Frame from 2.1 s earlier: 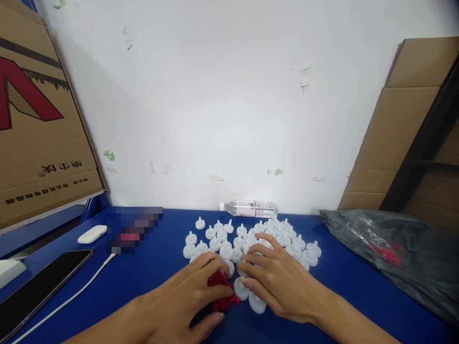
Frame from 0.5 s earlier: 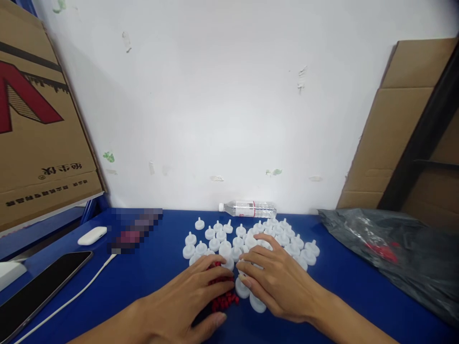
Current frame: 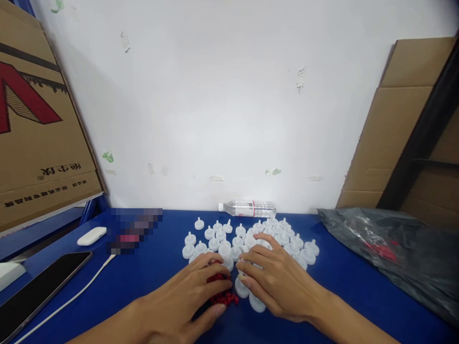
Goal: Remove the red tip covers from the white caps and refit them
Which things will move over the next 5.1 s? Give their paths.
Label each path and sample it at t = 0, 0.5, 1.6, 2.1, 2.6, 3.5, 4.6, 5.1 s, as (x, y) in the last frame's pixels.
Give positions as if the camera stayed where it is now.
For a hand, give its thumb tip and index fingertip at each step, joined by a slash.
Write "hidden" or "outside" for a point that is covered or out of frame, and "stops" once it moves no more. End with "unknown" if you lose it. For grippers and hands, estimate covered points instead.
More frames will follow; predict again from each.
left hand: (220, 312)/(242, 291) (221, 313)/(240, 302) (221, 299)/(239, 303) (221, 301)/(238, 304) (221, 304)/(233, 306) (217, 288)/(239, 294) (212, 281)/(229, 279) (216, 288)/(228, 275)
right hand: (244, 277)/(237, 275) (243, 277)/(235, 273) (242, 278)/(234, 275) (242, 279)/(235, 275) (242, 279)/(238, 277) (253, 272)/(239, 258) (238, 289)/(228, 281) (242, 290)/(227, 293)

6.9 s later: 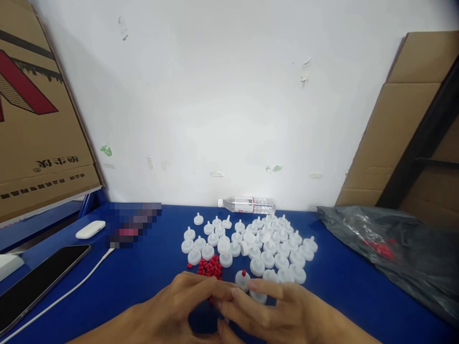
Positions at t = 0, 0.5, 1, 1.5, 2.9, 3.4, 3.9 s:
white plastic nozzle cap: hidden hidden (256, 250) (248, 251) (243, 261) stops
left hand: (226, 325)/(238, 302) outside/(239, 299) (222, 291)/(235, 288) (225, 300)/(242, 299) (219, 301)/(235, 310) (221, 299)/(232, 305) (223, 301)/(229, 308)
right hand: (236, 323)/(221, 323) (239, 325)/(224, 320) (259, 252)/(254, 250) (251, 256)/(249, 256) (248, 255)/(250, 256) (247, 255)/(250, 259) (247, 255)/(249, 261)

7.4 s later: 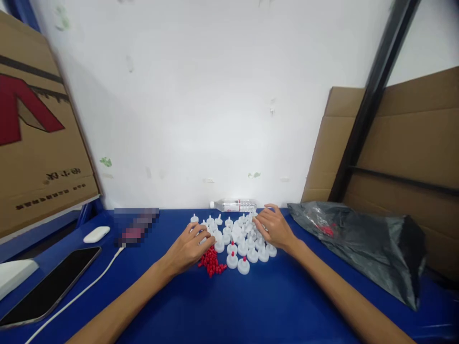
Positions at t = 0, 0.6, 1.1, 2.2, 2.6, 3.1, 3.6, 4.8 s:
white plastic nozzle cap: hidden hidden hidden (255, 241) (245, 236) (238, 236) (238, 241) (237, 246)
left hand: (209, 239)/(214, 242) (203, 237)/(213, 237) (203, 237)/(214, 236) (206, 238)/(217, 237) (210, 238)/(220, 236) (226, 239)/(238, 236) (225, 242)/(235, 240) (228, 245)/(233, 244)
right hand: (256, 220)/(257, 226) (247, 231)/(257, 242) (246, 231)/(257, 241) (252, 237)/(253, 238) (243, 239)/(240, 236) (238, 242)/(233, 238) (236, 245)/(231, 241) (235, 253)/(233, 245)

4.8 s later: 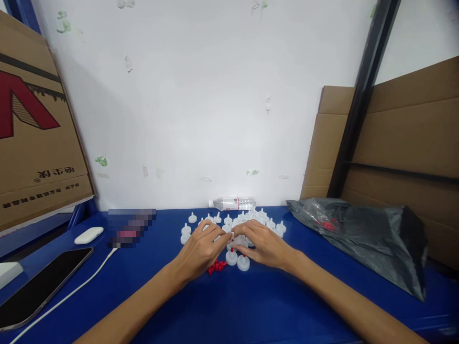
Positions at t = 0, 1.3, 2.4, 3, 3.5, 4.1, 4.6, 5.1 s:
white plastic nozzle cap: (237, 239) (232, 238) (254, 245) (256, 255) stops
small red tip cover: hidden hidden (254, 236) (256, 247) (256, 247) (256, 247) (256, 247) hidden
white plastic nozzle cap: hidden hidden hidden (262, 242) (262, 240) (258, 221) (251, 224) (244, 236)
left hand: (227, 238)/(233, 237) (224, 236)/(224, 250) (217, 237)/(214, 246) (221, 243)/(219, 248) (229, 262)/(224, 262) (231, 252)/(230, 254) (227, 239)/(232, 241) (225, 238)/(236, 236)
right hand: (236, 247)/(233, 238) (238, 245)/(231, 245) (249, 238)/(254, 242) (264, 244)/(262, 241) (260, 235)/(262, 235) (254, 222)/(253, 219) (247, 234)/(248, 213) (241, 250)/(240, 224)

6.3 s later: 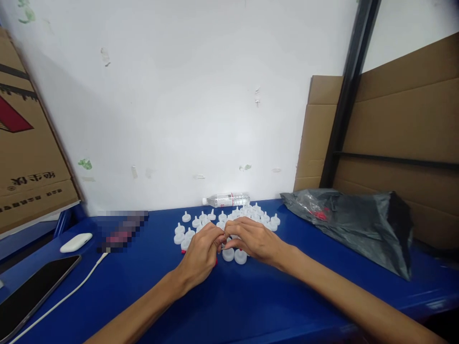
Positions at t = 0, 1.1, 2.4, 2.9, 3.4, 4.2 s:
white plastic nozzle cap: (232, 238) (229, 229) (225, 224) (225, 233) (224, 236) (237, 225)
small red tip cover: hidden hidden (223, 231) (225, 241) (227, 245) (239, 222)
left hand: (220, 234)/(221, 249) (220, 227)/(221, 237) (223, 231)/(222, 244) (227, 242)/(227, 215) (230, 251)/(232, 227) (215, 224)/(220, 231)
right hand: (225, 246)/(221, 237) (230, 241)/(221, 221) (224, 243)/(214, 222) (222, 252)/(222, 231) (223, 259)/(231, 243) (234, 227)/(235, 222)

